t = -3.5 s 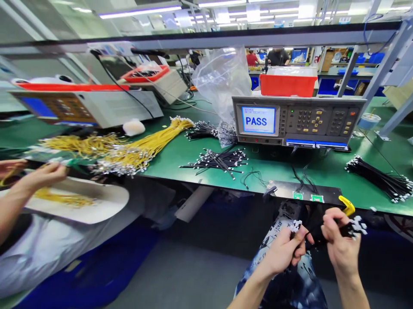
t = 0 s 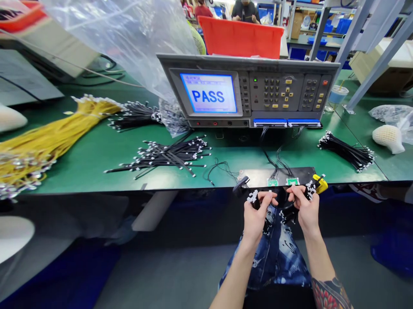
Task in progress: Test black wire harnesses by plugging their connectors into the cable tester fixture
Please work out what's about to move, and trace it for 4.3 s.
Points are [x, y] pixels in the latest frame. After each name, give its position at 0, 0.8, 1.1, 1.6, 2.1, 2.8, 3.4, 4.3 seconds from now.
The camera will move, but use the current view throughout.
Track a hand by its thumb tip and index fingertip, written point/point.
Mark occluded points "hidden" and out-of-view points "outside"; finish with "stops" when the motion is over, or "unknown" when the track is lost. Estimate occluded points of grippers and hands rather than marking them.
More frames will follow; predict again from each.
small bundle of black wire harnesses: [259, 211] [263, 209] [263, 207] [261, 209] [270, 232] [255, 220] [264, 214] [264, 205]
thick bundle of black wire harnesses: [299, 202] [307, 207] [309, 207] [301, 206] [307, 214] [311, 204] [303, 199] [304, 201]
left hand: [272, 191]/[276, 196] [276, 187]/[278, 193] [275, 186]/[278, 193] [276, 191]/[274, 202] [296, 223]/[284, 228] [273, 202]/[272, 207] [280, 194]/[282, 204] [276, 184]/[277, 194]
right hand: [292, 185]/[288, 191] [301, 185]/[294, 192] [302, 189]/[296, 194] [294, 187]/[289, 193] [299, 199]/[297, 198] [309, 184]/[307, 188] [293, 184]/[293, 191] [297, 184]/[292, 191]

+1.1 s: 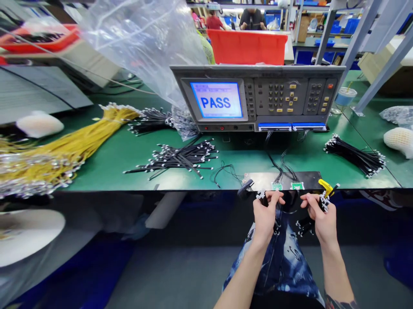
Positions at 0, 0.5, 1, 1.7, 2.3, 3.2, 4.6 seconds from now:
small bundle of black wire harnesses: [268, 211] [265, 213] [273, 237] [259, 225] [268, 218] [269, 209] [275, 223]
thick bundle of black wire harnesses: [314, 214] [306, 212] [312, 221] [316, 210] [308, 205] [309, 207] [309, 214]
left hand: [280, 190]/[282, 198] [280, 196]/[278, 207] [300, 230]/[288, 234] [277, 207]/[276, 212] [284, 199]/[286, 209] [280, 189]/[282, 198] [290, 211]/[295, 228]
right hand: [307, 194]/[302, 199] [299, 192]/[294, 198] [303, 205]/[302, 204] [315, 190]/[313, 194] [298, 189]/[298, 196] [302, 189]/[297, 196] [300, 197]/[295, 200]

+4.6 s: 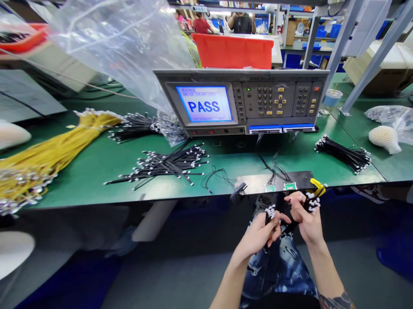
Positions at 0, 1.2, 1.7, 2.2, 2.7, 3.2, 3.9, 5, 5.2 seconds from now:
small bundle of black wire harnesses: [269, 225] [262, 214] [261, 210] [260, 211] [269, 230] [247, 227] [261, 213] [260, 209] [261, 210]
thick bundle of black wire harnesses: [302, 214] [297, 205] [299, 205] [296, 210] [292, 221] [303, 208] [299, 205] stops
left hand: [283, 212]/[289, 228] [275, 195]/[277, 203] [273, 190]/[276, 198] [274, 193]/[273, 204] [289, 224]/[286, 231] [262, 207]/[264, 209] [276, 196]/[278, 203] [274, 192]/[276, 201] [274, 191]/[277, 198]
right hand: [293, 198]/[288, 201] [291, 188]/[288, 197] [292, 189]/[289, 194] [291, 190]/[285, 200] [278, 210]/[276, 212] [301, 189]/[297, 195] [290, 189]/[289, 196] stops

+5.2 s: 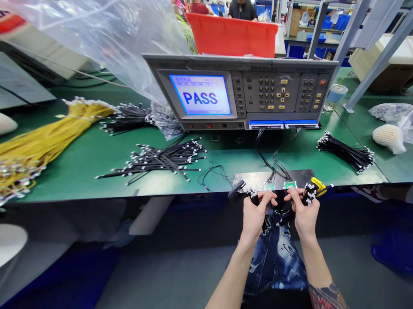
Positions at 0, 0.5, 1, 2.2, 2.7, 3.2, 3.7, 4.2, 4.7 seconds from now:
small bundle of black wire harnesses: [259, 209] [257, 214] [272, 232] [258, 223] [260, 212] [259, 210] [259, 211] [258, 209] [257, 220]
thick bundle of black wire harnesses: [297, 203] [296, 209] [297, 219] [299, 207] [299, 204] [304, 209] [304, 209] [301, 211] [306, 215]
left hand: [274, 190]/[276, 197] [275, 198]/[274, 208] [301, 232]/[294, 245] [271, 201]/[274, 206] [276, 193]/[277, 199] [273, 191]/[275, 198] [273, 191]/[275, 198] [273, 189]/[275, 198] [280, 205]/[278, 199]
right hand: [291, 187]/[289, 194] [291, 190]/[286, 200] [280, 211]/[276, 212] [291, 189]/[290, 194] [292, 187]/[290, 192] [301, 189]/[294, 195] [301, 191]/[295, 196] [297, 191]/[292, 197] [302, 195]/[299, 209]

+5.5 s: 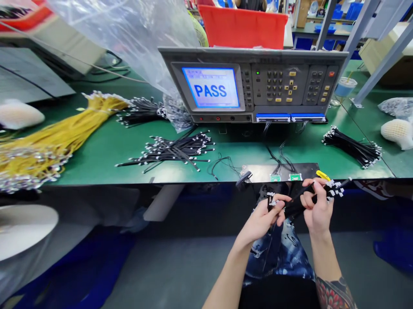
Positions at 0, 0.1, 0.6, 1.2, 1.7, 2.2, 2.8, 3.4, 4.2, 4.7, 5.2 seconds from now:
small bundle of black wire harnesses: [271, 215] [265, 213] [258, 211] [263, 203] [263, 199] [264, 201] [271, 210] [257, 212] [263, 206] [263, 202] [265, 200]
thick bundle of black wire harnesses: [310, 198] [309, 201] [301, 198] [302, 195] [303, 197] [300, 201] [291, 212] [312, 198] [302, 195] [302, 196] [303, 198]
left hand: [287, 199]/[292, 201] [280, 196]/[283, 201] [274, 196]/[275, 198] [281, 186]/[282, 192] [278, 180]/[279, 186] [280, 185]/[280, 193] [291, 206]/[288, 186] [274, 194]/[275, 202] [281, 188]/[284, 196] [279, 182]/[281, 189] [279, 179]/[280, 191]
right hand: [312, 181]/[310, 186] [316, 179]/[313, 185] [295, 181]/[294, 185] [296, 180]/[293, 185] [298, 180]/[295, 185] [294, 182]/[288, 188] [275, 202]/[274, 202] [309, 180]/[308, 183] [294, 179]/[294, 188] [295, 180]/[294, 189] [297, 181]/[294, 190]

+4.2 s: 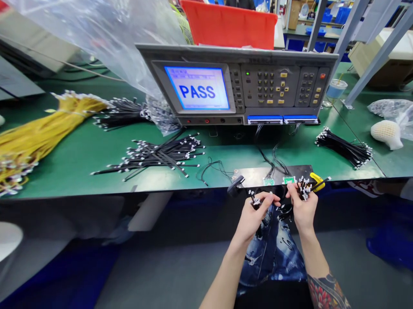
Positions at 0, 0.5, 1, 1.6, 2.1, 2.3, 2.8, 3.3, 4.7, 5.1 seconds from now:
small bundle of black wire harnesses: [257, 213] [258, 207] [259, 206] [255, 219] [269, 226] [262, 227] [255, 219] [259, 211] [259, 206] [262, 237]
thick bundle of black wire harnesses: [297, 198] [297, 199] [298, 201] [303, 209] [295, 214] [303, 205] [297, 201] [295, 199] [296, 205] [303, 207]
left hand: [276, 193]/[279, 200] [273, 186]/[276, 193] [273, 183]/[274, 196] [282, 211]/[279, 219] [290, 217]/[296, 230] [279, 206]/[286, 210] [268, 200]/[271, 200] [276, 191]/[279, 196] [276, 186]/[276, 196] [293, 227]/[288, 241]
right hand: [289, 183]/[289, 192] [290, 184]/[289, 192] [292, 185]/[289, 193] [301, 189]/[297, 201] [279, 204]/[276, 205] [305, 184]/[299, 189] [289, 185]/[286, 191] [288, 182]/[288, 190] [289, 184]/[283, 192] [298, 196]/[293, 201]

